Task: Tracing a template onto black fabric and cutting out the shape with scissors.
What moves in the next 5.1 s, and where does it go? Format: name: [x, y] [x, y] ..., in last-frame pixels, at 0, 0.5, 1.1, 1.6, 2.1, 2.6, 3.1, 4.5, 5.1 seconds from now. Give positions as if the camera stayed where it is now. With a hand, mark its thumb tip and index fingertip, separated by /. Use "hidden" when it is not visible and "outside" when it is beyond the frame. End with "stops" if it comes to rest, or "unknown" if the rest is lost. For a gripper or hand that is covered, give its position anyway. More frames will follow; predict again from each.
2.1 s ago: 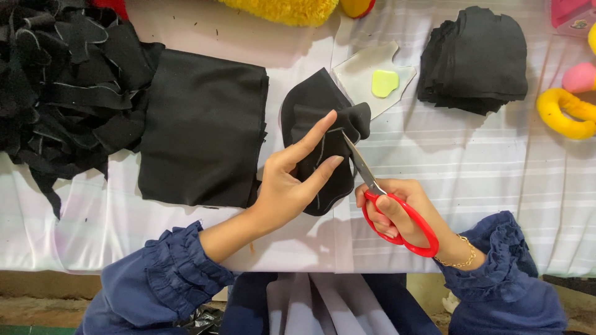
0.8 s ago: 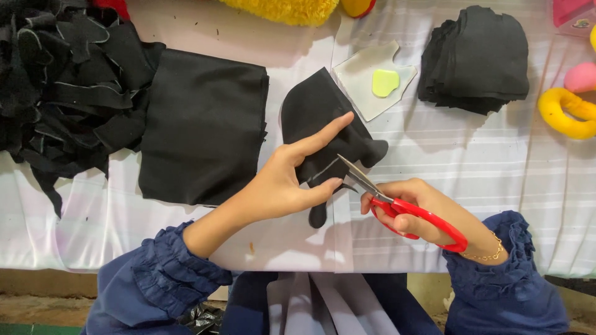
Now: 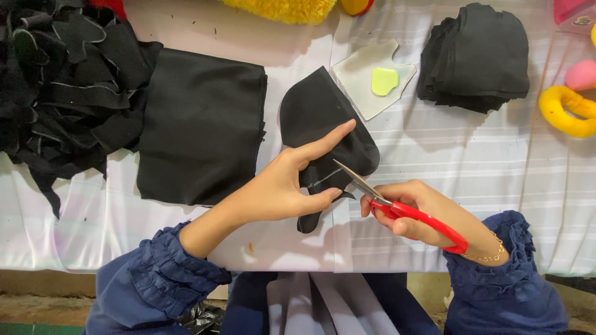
red-handled scissors: [387, 203] [387, 203] [392, 197] [382, 188] [390, 180] [405, 167] [402, 166] [370, 194] [374, 198]
small black fabric piece with chalk outline: [326, 177] [326, 177] [322, 152] [338, 187] [340, 188] [330, 167] [331, 181] [305, 131] [313, 136]
left hand: [335, 192]/[352, 123] [336, 192]/[352, 122] [312, 132]/[313, 115] [352, 206]/[363, 137] [350, 208]/[356, 132] [312, 134]/[316, 123] [338, 166]/[346, 157] [321, 138]/[310, 88] [328, 151]/[322, 90]
right hand: [394, 223]/[367, 223] [385, 215]/[376, 225] [401, 220]/[374, 215] [357, 197]/[363, 201] [364, 190]/[360, 181] [379, 171]/[374, 166] [377, 174]/[370, 166] [375, 212]/[335, 200] [370, 224]/[338, 209]

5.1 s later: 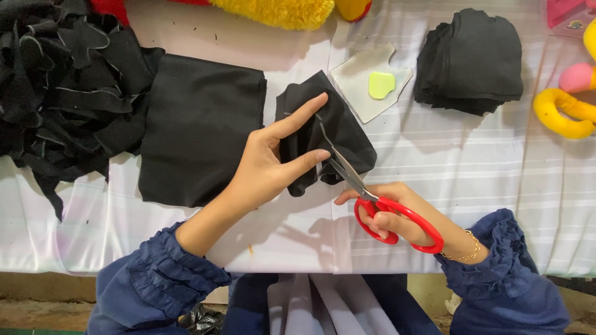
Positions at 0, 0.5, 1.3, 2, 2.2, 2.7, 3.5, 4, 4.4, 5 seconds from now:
small black fabric piece with chalk outline: [312, 137] [316, 154] [315, 152] [315, 147] [316, 152] [321, 161] [322, 163] [325, 161] [326, 160] [318, 162]
left hand: [326, 151]/[320, 92] [336, 173]/[337, 108] [339, 170]/[333, 101] [331, 156]/[331, 111] [332, 162]/[334, 112] [337, 172]/[344, 121] [339, 178]/[344, 121] [341, 172]/[335, 115] [342, 172]/[334, 114] [340, 169]/[341, 117]
right hand: [369, 223]/[337, 209] [367, 221]/[338, 205] [368, 202]/[350, 211] [374, 210]/[348, 215] [375, 218]/[345, 216] [372, 221]/[345, 217] [366, 221]/[352, 222] [365, 208]/[356, 220] [363, 200]/[361, 219] [374, 222]/[351, 216]

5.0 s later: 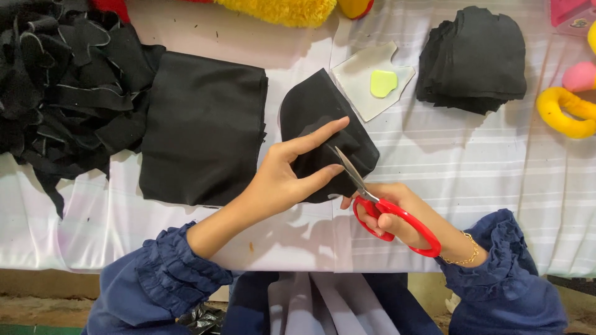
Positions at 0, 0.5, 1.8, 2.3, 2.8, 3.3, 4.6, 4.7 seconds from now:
small black fabric piece with chalk outline: [319, 161] [319, 169] [315, 159] [311, 150] [310, 145] [322, 170] stops
left hand: [341, 168]/[342, 116] [341, 186]/[348, 121] [319, 139]/[317, 129] [327, 154]/[328, 113] [324, 151]/[327, 105] [343, 183]/[349, 119] [347, 181]/[345, 113] [346, 175]/[344, 116]
right hand: [375, 222]/[352, 216] [369, 227]/[348, 217] [367, 204]/[358, 214] [364, 203]/[360, 218] [368, 209]/[365, 225] [370, 219]/[350, 222] [364, 202]/[359, 218] [364, 202]/[359, 217]

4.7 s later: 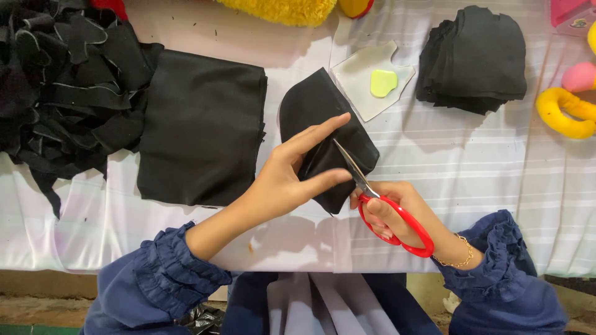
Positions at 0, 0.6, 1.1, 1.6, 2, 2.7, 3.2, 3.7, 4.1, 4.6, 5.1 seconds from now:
red-handled scissors: [372, 194] [370, 198] [368, 195] [382, 179] [378, 181] [388, 167] [394, 174] [384, 178] [371, 189] [369, 196] [368, 197]
small black fabric piece with chalk outline: [326, 166] [324, 172] [327, 172] [334, 177] [335, 190] [330, 187] [347, 186] [338, 169] [313, 151] [311, 146] [305, 141]
left hand: [348, 175]/[346, 115] [343, 177]/[343, 118] [346, 178]/[335, 105] [354, 193]/[330, 98] [362, 209]/[364, 130] [338, 163]/[351, 147] [346, 201]/[352, 211] [345, 183]/[358, 180] [328, 149]/[332, 130] [330, 152]/[326, 121] [325, 149]/[321, 115]
right hand: [364, 202]/[359, 217] [364, 215]/[345, 213] [358, 203]/[356, 219] [370, 185]/[359, 197] [358, 190]/[356, 191] [384, 167]/[357, 170] [375, 179]/[369, 186] [370, 185]/[360, 188] [373, 211]/[337, 193] [359, 218]/[336, 206] [357, 225]/[335, 203]

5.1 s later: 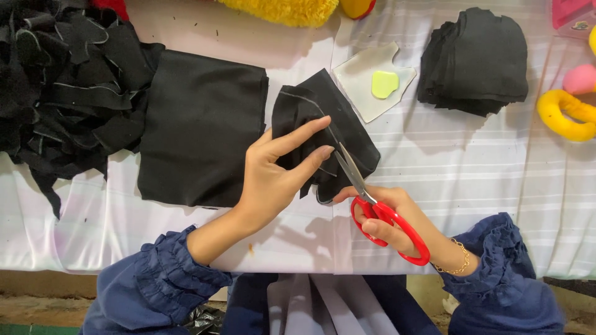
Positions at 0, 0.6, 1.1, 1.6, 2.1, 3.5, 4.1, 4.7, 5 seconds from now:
small black fabric piece with chalk outline: [307, 142] [312, 151] [312, 150] [312, 149] [328, 163] [322, 159] [329, 169] [330, 168] [323, 160]
left hand: [327, 150]/[323, 116] [334, 159]/[332, 125] [335, 158]/[328, 116] [335, 159]/[325, 114] [350, 178]/[347, 127] [337, 162]/[342, 117] [344, 179]/[348, 118] [345, 181]/[336, 107] [339, 157]/[323, 102]
right hand: [359, 227]/[337, 205] [359, 216]/[340, 205] [361, 202]/[347, 215] [371, 212]/[348, 213] [374, 216]/[345, 213] [370, 225]/[345, 222] [370, 212]/[360, 226] [367, 201]/[355, 220] [365, 202]/[351, 215]

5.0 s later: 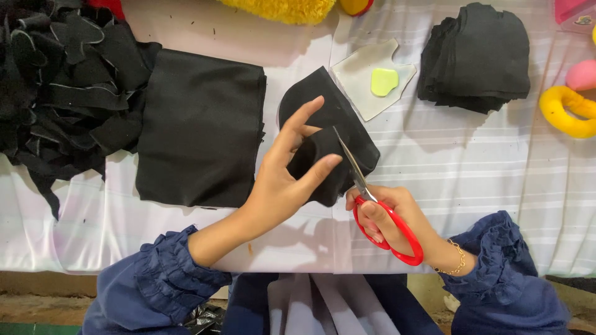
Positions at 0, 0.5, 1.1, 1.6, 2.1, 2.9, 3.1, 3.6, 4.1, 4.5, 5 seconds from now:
red-handled scissors: [368, 195] [365, 204] [369, 201] [368, 199] [374, 181] [368, 183] [366, 181] [366, 181] [366, 181] [362, 175] [368, 156]
small black fabric piece with chalk outline: [320, 160] [317, 168] [325, 177] [328, 180] [320, 165] [328, 158] [329, 159] [340, 182] [334, 189] [321, 171] [315, 159]
left hand: [336, 157]/[319, 101] [328, 150]/[304, 94] [344, 174]/[320, 101] [349, 180]/[326, 107] [330, 152]/[310, 99] [295, 136]/[302, 92] [296, 137]/[305, 95] [323, 158]/[332, 113] [341, 173]/[355, 170] [320, 155]/[340, 152] [318, 144]/[327, 124]
right hand: [363, 202]/[349, 214] [376, 223]/[345, 227] [381, 219]/[372, 236] [376, 210]/[367, 233] [349, 196]/[361, 173] [371, 184]/[372, 168] [369, 183]/[374, 168] [368, 195]/[364, 174] [384, 169]/[369, 163] [363, 207]/[366, 166] [372, 192]/[375, 141]

